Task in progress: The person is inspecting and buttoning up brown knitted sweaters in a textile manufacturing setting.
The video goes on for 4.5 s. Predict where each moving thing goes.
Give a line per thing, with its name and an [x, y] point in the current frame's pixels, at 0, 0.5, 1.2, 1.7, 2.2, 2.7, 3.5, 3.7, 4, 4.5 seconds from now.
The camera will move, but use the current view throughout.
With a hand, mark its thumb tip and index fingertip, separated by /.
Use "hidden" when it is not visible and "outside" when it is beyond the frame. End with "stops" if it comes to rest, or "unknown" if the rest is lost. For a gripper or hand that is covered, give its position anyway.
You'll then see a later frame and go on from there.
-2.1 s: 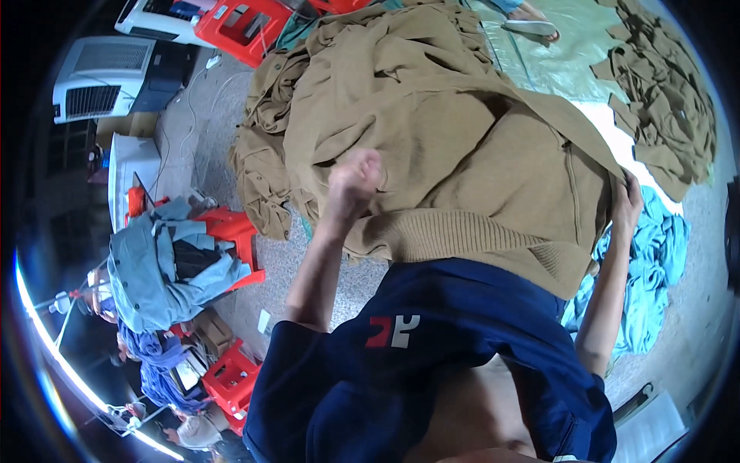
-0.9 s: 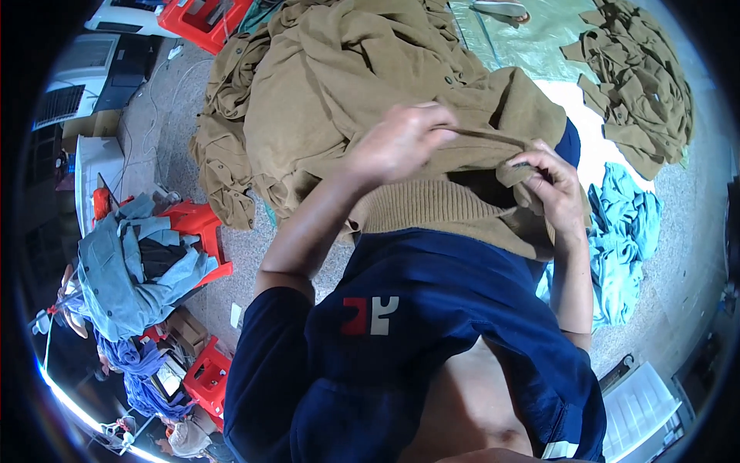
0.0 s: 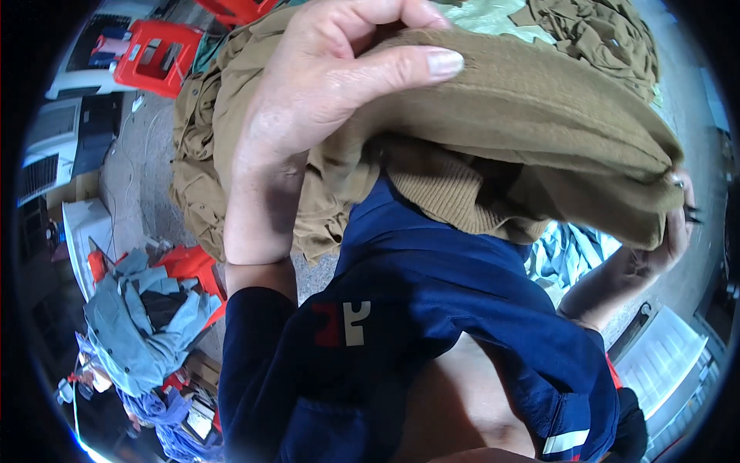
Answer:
brown knitted cardigan: [509, 127] [485, 127] [489, 107] [479, 102] [479, 104] [484, 103] [465, 126] [475, 127] [472, 116] [473, 105]
black thread snips: [689, 213] [562, 160] [495, 187] [487, 143] [506, 145] [482, 151] [514, 156] [588, 147] [572, 148] [461, 181]
left hand: [458, 45]/[450, 21] [446, 112]/[453, 100] [466, 136]/[467, 107] [458, 136]/[451, 109] [466, 141]/[449, 123] [448, 126]/[447, 118] [388, 109]/[377, 107] [407, 141]/[409, 130] [396, 124]/[388, 113] [435, 147]/[431, 120]
right hand: [673, 204]/[663, 164] [553, 145]/[549, 118] [481, 153]/[482, 139] [455, 134]/[461, 112] [477, 132]/[483, 122] [482, 131]/[485, 115] [514, 152]/[515, 144] [579, 129]/[582, 119] [554, 129]/[558, 118] [438, 153]/[447, 146]

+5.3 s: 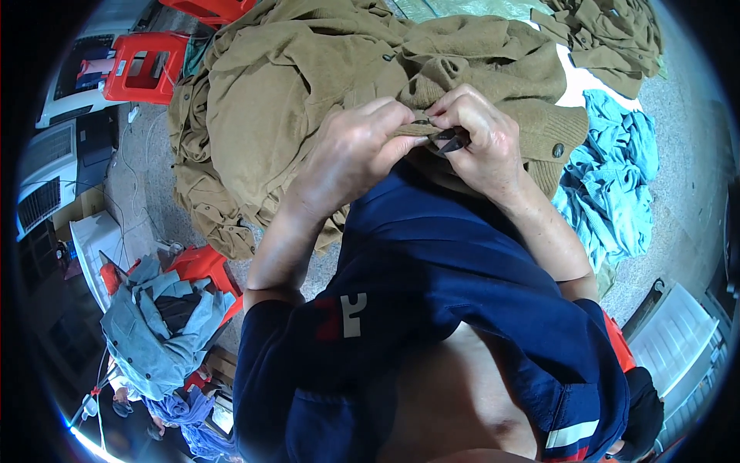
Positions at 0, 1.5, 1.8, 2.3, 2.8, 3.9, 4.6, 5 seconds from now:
brown knitted cardigan: [468, 87] [462, 97] [458, 92] [458, 88] [455, 86] [458, 89] [454, 88] [445, 80]
black thread snips: [453, 140] [477, 189] [465, 188] [464, 144] [462, 157] [497, 199] [465, 190] [462, 141]
left hand: [418, 148]/[406, 126] [431, 133]/[429, 127] [428, 146]/[419, 122] [426, 150]/[412, 124] [421, 139]/[405, 137] [431, 127]/[434, 115] [427, 128]/[419, 111] [418, 162]/[408, 134]
right hand: [434, 129]/[446, 122] [454, 151]/[465, 148] [446, 151]/[455, 147] [446, 145]/[442, 129] [446, 141]/[454, 137] [459, 148]/[473, 143] [436, 147]/[447, 139] [412, 160]/[419, 128]

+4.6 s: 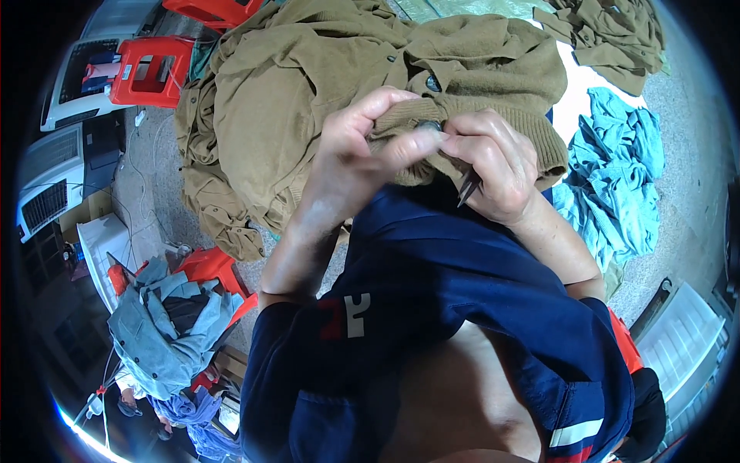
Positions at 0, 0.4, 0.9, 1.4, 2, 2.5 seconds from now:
brown knitted cardigan: [457, 87] [447, 79] [449, 76] [448, 79] [478, 90] outside
black thread snips: [469, 188] [466, 139] [468, 143] [472, 150] hidden hidden
left hand: [430, 126]/[423, 110] [422, 160]/[413, 133] [420, 165]/[409, 145] [423, 169]/[413, 149] [383, 146]/[386, 138] [286, 129]/[282, 123]
right hand: [441, 145]/[450, 137] [417, 158]/[424, 127] [415, 160]/[435, 137] [424, 165]/[442, 150] [411, 169]/[398, 153] [669, 119]/[669, 117]

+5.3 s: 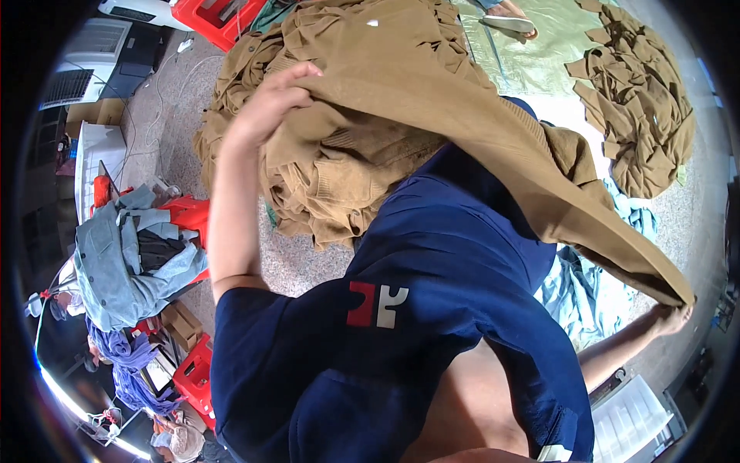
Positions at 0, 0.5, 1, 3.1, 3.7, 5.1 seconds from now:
brown knitted cardigan: [451, 122] [465, 166] [460, 166] [471, 146] [472, 151] [481, 150]
black thread snips: hidden hidden hidden [481, 170] [486, 174] [483, 149]
left hand: [304, 98]/[315, 81] [339, 51]/[334, 43] [376, 175]/[375, 154] [452, 179]/[453, 152] [449, 173]/[447, 159] [439, 172]/[452, 151]
right hand: [676, 301]/[686, 294] [677, 263]/[682, 255] [647, 246]/[653, 240] [466, 171]/[465, 149] [462, 171]/[464, 161] [494, 158]/[486, 142]

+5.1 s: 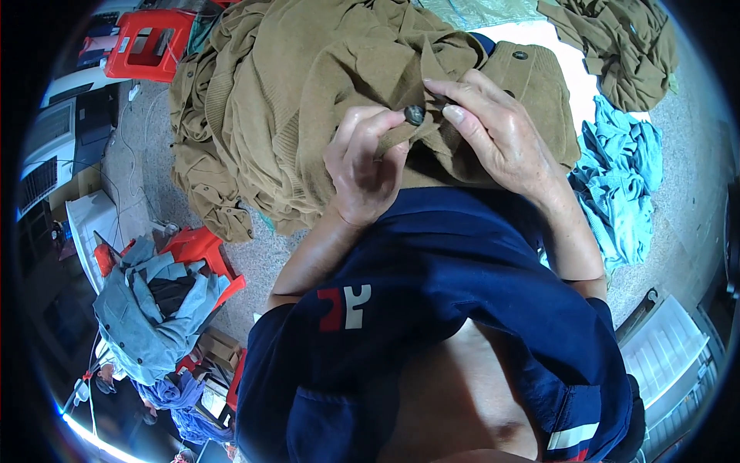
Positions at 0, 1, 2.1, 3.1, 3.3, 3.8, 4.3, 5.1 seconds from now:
brown knitted cardigan: [434, 104] [434, 102] [435, 110] [520, 117] [495, 110] [503, 97] [491, 87] [483, 91]
black thread snips: [439, 101] [434, 128] [488, 115] [594, 121] [615, 125] [508, 176] [515, 181] [507, 127]
left hand: [400, 139]/[403, 114] [403, 137]/[390, 120] [316, 134]/[312, 118] [478, 29]/[470, 14] [473, 68]/[467, 59] [504, 82]/[505, 77] [491, 106]/[491, 96] [474, 121]/[471, 99]
right hand: [453, 109]/[442, 91] [435, 140]/[429, 120] [469, 124]/[468, 103] [701, 183]/[706, 161] [618, 131]/[623, 110] [504, 140]/[508, 122] [503, 141]/[513, 129] [476, 121]/[483, 101]

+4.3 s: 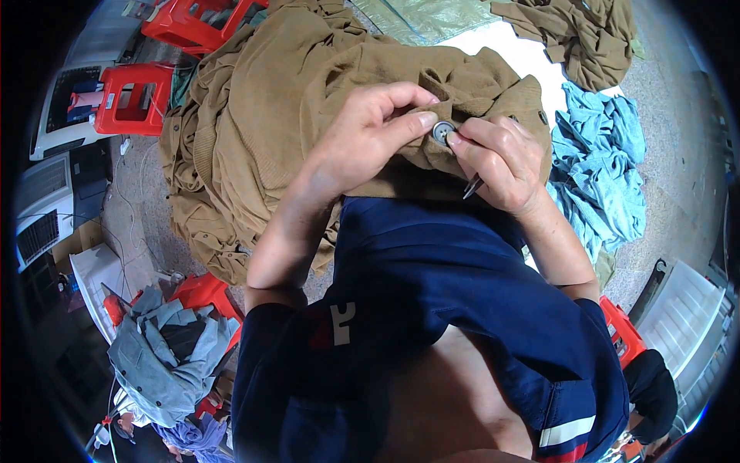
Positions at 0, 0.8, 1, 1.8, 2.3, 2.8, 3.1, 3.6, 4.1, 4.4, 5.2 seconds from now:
brown knitted cardigan: [434, 104] [430, 109] [430, 110] [429, 107] [432, 109] [424, 115] [424, 121] [422, 119] [422, 105] stops
black thread snips: [473, 186] [460, 138] [464, 133] [471, 123] [474, 144] [487, 133] [527, 124] [497, 148] [446, 188] [452, 163] [443, 168]
left hand: [436, 122]/[437, 112] [425, 139]/[419, 120] [427, 132]/[420, 121] [431, 141]/[409, 133] [429, 153]/[408, 146] [341, 126]/[349, 108] [316, 131]/[312, 125] [347, 108]/[352, 102] [402, 117]/[403, 110] [415, 152]/[407, 117] [401, 159]/[391, 141]
right hand: [456, 152]/[460, 138] [430, 138]/[432, 118] [435, 135]/[435, 120] [440, 129]/[449, 123] [444, 141]/[453, 134] [476, 135]/[472, 115] [507, 127]/[499, 110] [500, 134]/[483, 114] [428, 143]/[434, 139] [423, 138]/[427, 123] [423, 143]/[437, 142]

